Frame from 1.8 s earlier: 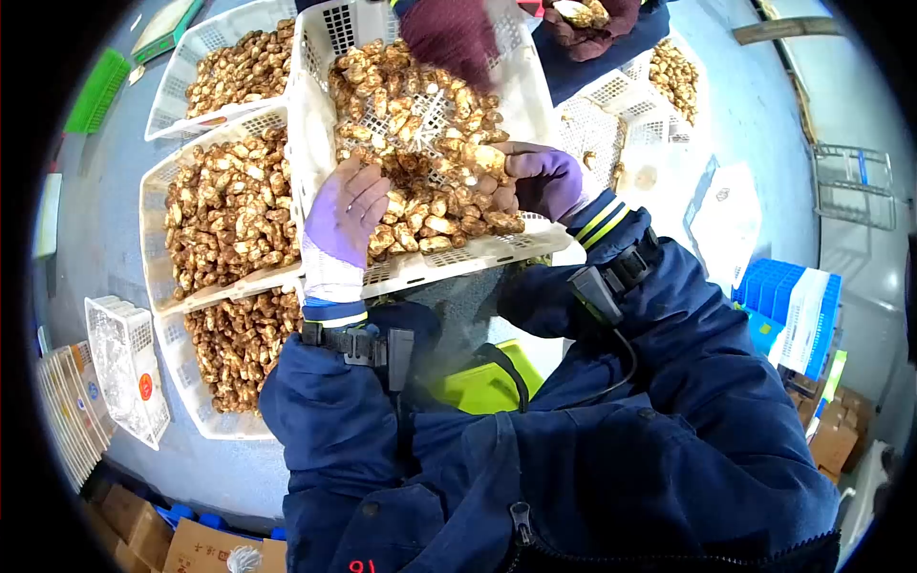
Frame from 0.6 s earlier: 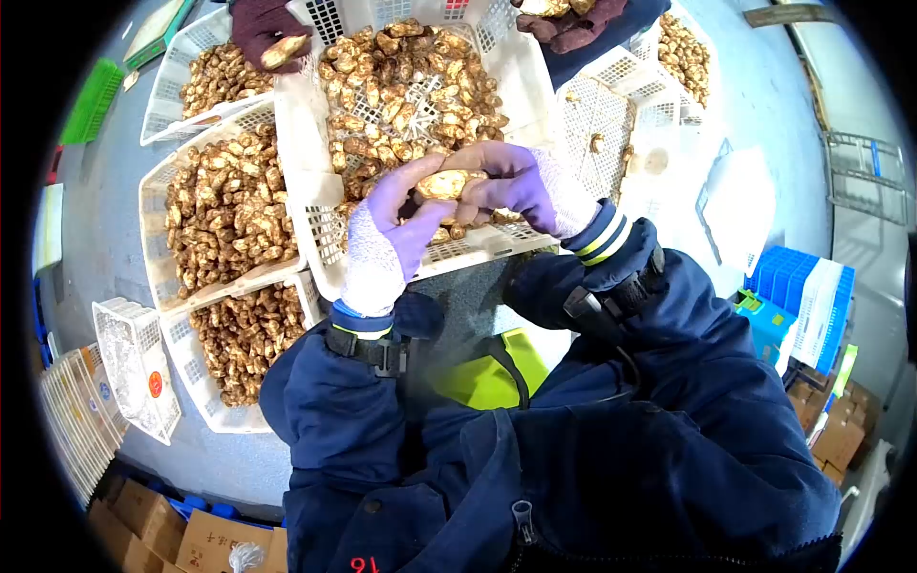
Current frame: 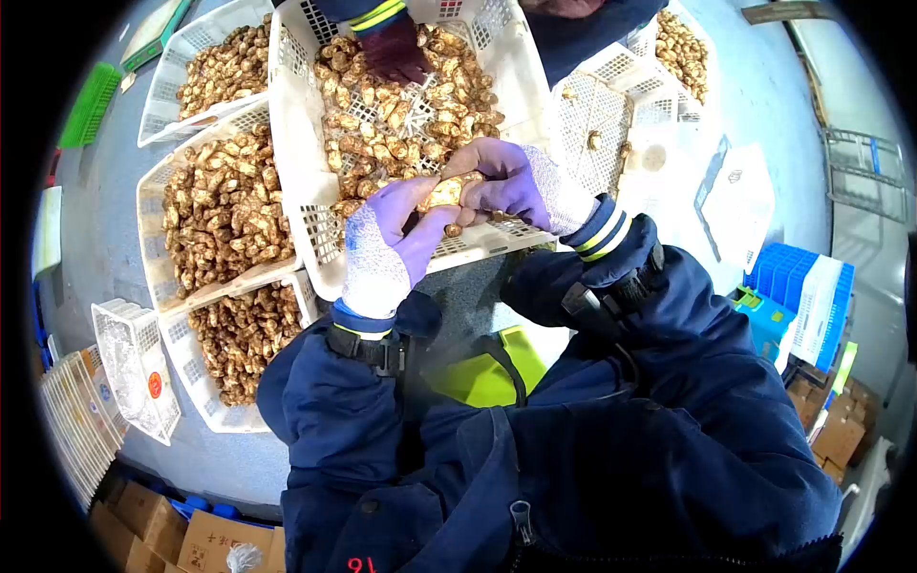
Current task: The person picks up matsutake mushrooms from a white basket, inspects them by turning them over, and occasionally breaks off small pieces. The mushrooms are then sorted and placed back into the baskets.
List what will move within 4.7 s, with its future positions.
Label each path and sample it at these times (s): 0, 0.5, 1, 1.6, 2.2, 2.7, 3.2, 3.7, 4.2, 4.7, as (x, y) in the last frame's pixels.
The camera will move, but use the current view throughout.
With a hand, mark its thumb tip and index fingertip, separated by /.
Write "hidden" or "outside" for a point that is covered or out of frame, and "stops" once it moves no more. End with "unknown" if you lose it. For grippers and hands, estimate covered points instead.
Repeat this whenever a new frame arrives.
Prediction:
plump matsutake mushroom: (449, 192) (442, 181) (430, 185) (576, 113) hidden hidden hidden hidden hidden hidden
thick pale matsutake mushroom: hidden hidden hidden hidden hidden (402, 192) (300, 225) (269, 225) (268, 226) (277, 236)
matsutake mushroom: hidden hidden hidden hidden hidden hidden hidden hidden (353, 170) (269, 171)
left hand: (449, 213)/(438, 181) (432, 202)/(430, 170) (441, 198)/(429, 162) (341, 159)/(356, 151) (361, 179)/(375, 168) (365, 174)/(386, 151) (278, 187)/(281, 167) (232, 196)/(261, 178) (208, 196)/(256, 163) (231, 183)/(278, 160)
right hand: (482, 200)/(448, 180) (467, 172)/(450, 174) (453, 181)/(447, 168) (592, 110)/(584, 93) (466, 163)/(472, 152) (413, 196)/(390, 160) (433, 229)/(459, 212) (418, 221)/(447, 202) (361, 194)/(373, 173) (268, 150)/(303, 163)

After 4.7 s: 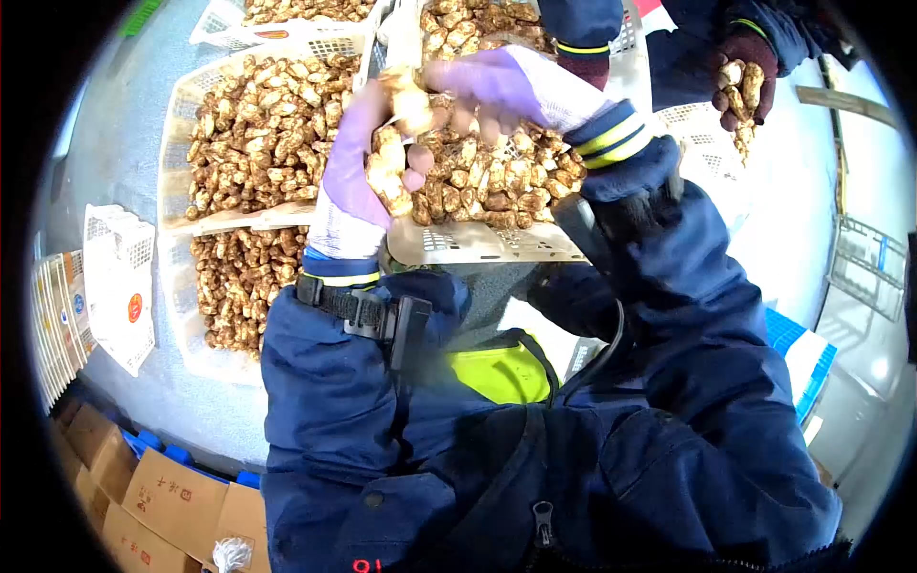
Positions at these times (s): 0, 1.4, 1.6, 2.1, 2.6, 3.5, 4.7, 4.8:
matsutake mushroom: (407, 99) (352, 88) hidden hidden hidden hidden hidden hidden
matsutake mushroom: hidden hidden hidden hidden hidden hidden (451, 94) (363, 113)
left hand: (356, 93)/(412, 92) (362, 97)/(392, 103) (290, 103)/(329, 96) (269, 112)/(306, 100) (208, 145)/(231, 123) (222, 91)/(266, 51) (559, 341)/(530, 333) (566, 360)/(534, 354)
right hand: (434, 76)/(440, 107) (519, 96)/(501, 80) (537, 131)/(528, 122) (489, 153)/(474, 143) (437, 113)/(445, 95) (435, 177)/(430, 159) (443, 116)/(444, 105) (394, 144)/(387, 115)

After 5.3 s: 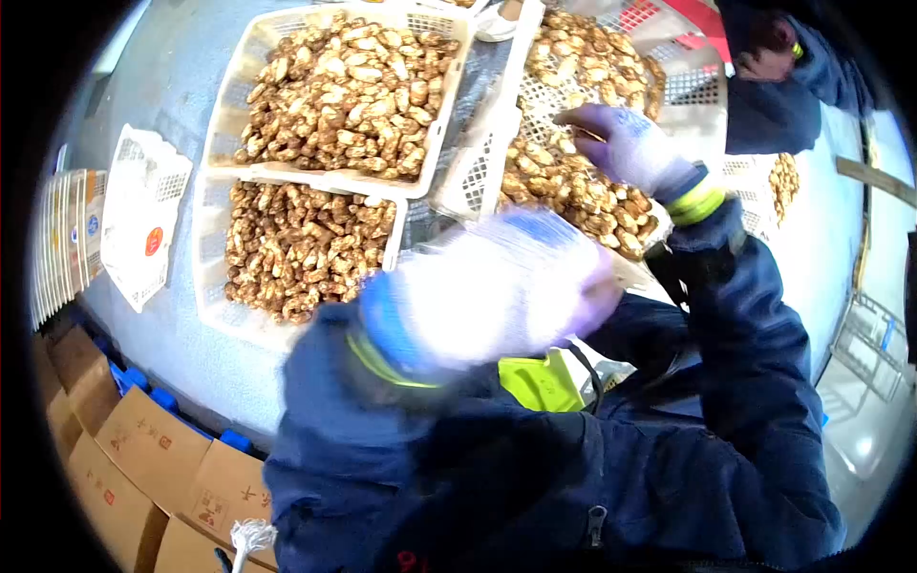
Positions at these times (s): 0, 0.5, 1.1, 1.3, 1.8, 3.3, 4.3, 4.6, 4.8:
pale matsutake mushroom: hidden hidden hidden hidden hidden hidden (533, 105) (439, 92) (422, 93)
pale matsutake mushroom: hidden hidden hidden hidden hidden hidden (553, 80) (453, 74) (436, 73)
matsutake mushroom: hidden hidden hidden hidden hidden hidden hidden (562, 128) (566, 75)
left hand: (598, 300)/(578, 294) (371, 118)/(361, 87) (353, 96)/(344, 73) (301, 101)/(291, 82) (379, 83)/(347, 58) (533, 56)/(532, 63) (540, 63)/(559, 45) (419, 45)/(450, 39) (427, 46)/(433, 27)
right hand: (580, 137)/(564, 118) (606, 246)/(601, 233) (603, 242)/(598, 231) (600, 245)/(594, 229) (602, 250)/(599, 234) (597, 164)/(585, 151) (599, 92)/(598, 84) (562, 135)/(567, 125) (570, 88)/(561, 78)

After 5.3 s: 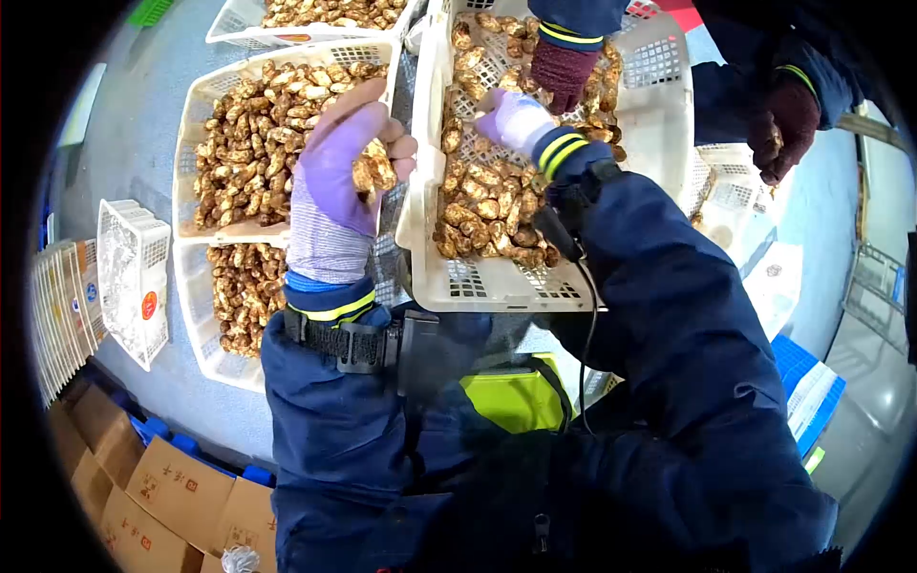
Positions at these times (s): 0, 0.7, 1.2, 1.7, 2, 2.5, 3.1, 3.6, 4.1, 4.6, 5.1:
pale matsutake mushroom: (364, 175) (318, 175) (355, 184) (295, 158) hidden hidden hidden hidden hidden hidden hidden
pale matsutake mushroom: (381, 165) (339, 153) (382, 169) (319, 137) hidden hidden hidden hidden hidden hidden hidden
matsutake mushroom: (419, 105) (304, 138) (362, 150) (277, 122) hidden hidden hidden hidden hidden hidden hidden
long pale matsutake mushroom: hidden hidden hidden hidden hidden (373, 130) (420, 162) (397, 147) (395, 144) (398, 167) (475, 196)
brown matsutake mushroom: hidden hidden hidden hidden hidden hidden (488, 57) (352, 112) (322, 109) hidden hidden
left hand: (381, 126)/(386, 95) (278, 122)/(301, 93) (335, 109)/(372, 93) (222, 134)/(280, 80) (303, 102)/(348, 92) (356, 113)/(379, 83) (422, 145)/(427, 95) (307, 107)/(383, 82) (344, 128)/(376, 85) (394, 132)/(411, 86) (483, 153)/(503, 118)
right hand: (478, 120)/(487, 109) (531, 158)/(530, 149) (480, 118)/(482, 107) (515, 113)/(508, 89) (517, 78)/(523, 74) (493, 91)/(500, 85) (481, 80)/(482, 50) (494, 235)/(466, 233) (537, 234)/(505, 227) (483, 234)/(455, 209) (519, 153)/(507, 111)

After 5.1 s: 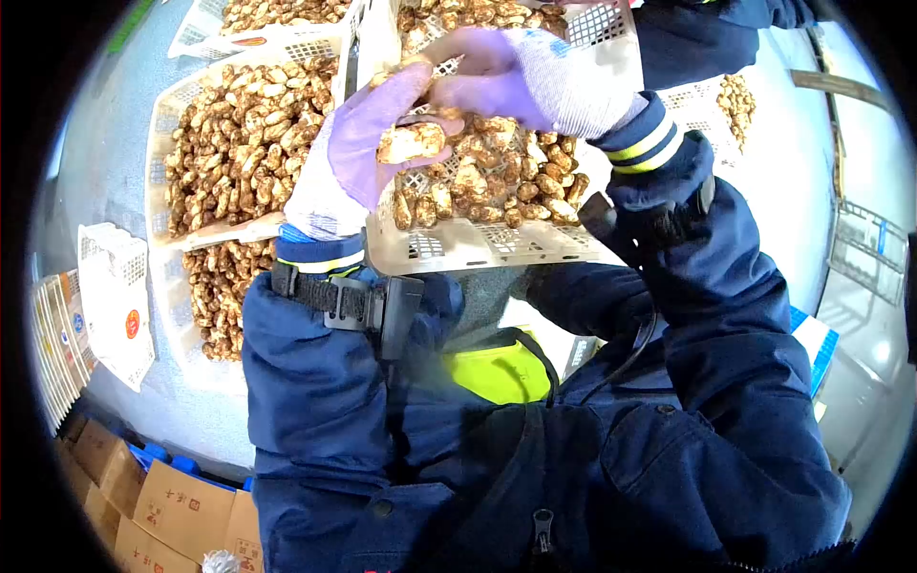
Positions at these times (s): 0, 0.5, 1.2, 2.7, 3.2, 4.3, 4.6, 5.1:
long pale matsutake mushroom: (411, 143) (296, 125) hidden hidden hidden hidden hidden hidden
slender matsutake mushroom: hidden hidden hidden (366, 136) (405, 148) (431, 147) (441, 149) (583, 191)
white-stemmed matsutake mushroom: hidden hidden hidden hidden hidden (457, 107) (470, 109) (618, 163)
matsutake mushroom: hidden hidden hidden hidden hidden hidden (546, 104) (663, 167)
left hand: (412, 99)/(433, 70) (281, 96)/(285, 80) (360, 68)/(402, 69) (342, 58)/(384, 71) (421, 95)/(434, 84) (442, 100)/(453, 69) (461, 101)/(473, 73) (616, 150)/(614, 134)
right hand: (446, 94)/(435, 64) (490, 119)/(484, 95) (519, 118)/(526, 109) (564, 72)/(551, 61) (540, 111)/(544, 112) (494, 87)/(495, 82) (565, 86)/(529, 71) (699, 171)/(661, 116)

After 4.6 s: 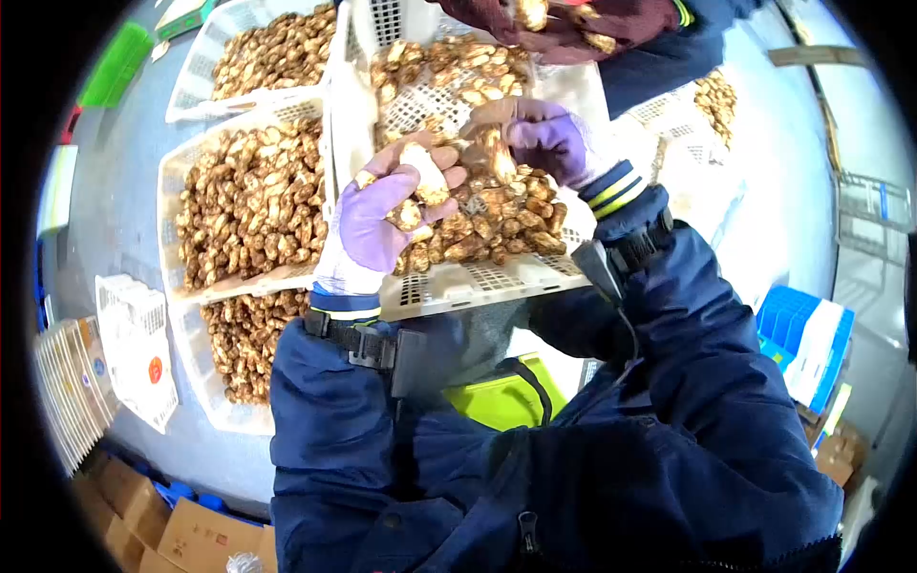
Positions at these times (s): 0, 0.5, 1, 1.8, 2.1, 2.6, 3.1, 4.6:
slender matsutake mushroom: (404, 213) (534, 232) (521, 211) (380, 196) (360, 205) (401, 208) (417, 228) hidden
white-stemmed matsutake mushroom: (424, 173) (565, 199) hidden hidden hidden hidden hidden hidden
matsutake mushroom: (496, 153) (612, 194) (624, 207) hidden hidden hidden hidden hidden
matsutake mushroom: hidden hidden hidden hidden (526, 146) (427, 179) (440, 210) (320, 227)
left hand: (411, 171)/(425, 138) (557, 190)/(559, 171) (546, 166)/(544, 158) (371, 152)/(384, 124) (361, 162)/(373, 138) (401, 173)/(420, 130) (409, 170)/(433, 149) (314, 224)/(322, 183)
right hand: (507, 134)/(479, 123) (647, 191)/(605, 143) (646, 186)/(617, 172) (525, 193)/(536, 189) (517, 156)/(531, 152) (501, 199)/(495, 185) (525, 171)/(511, 165) (564, 202)/(544, 210)

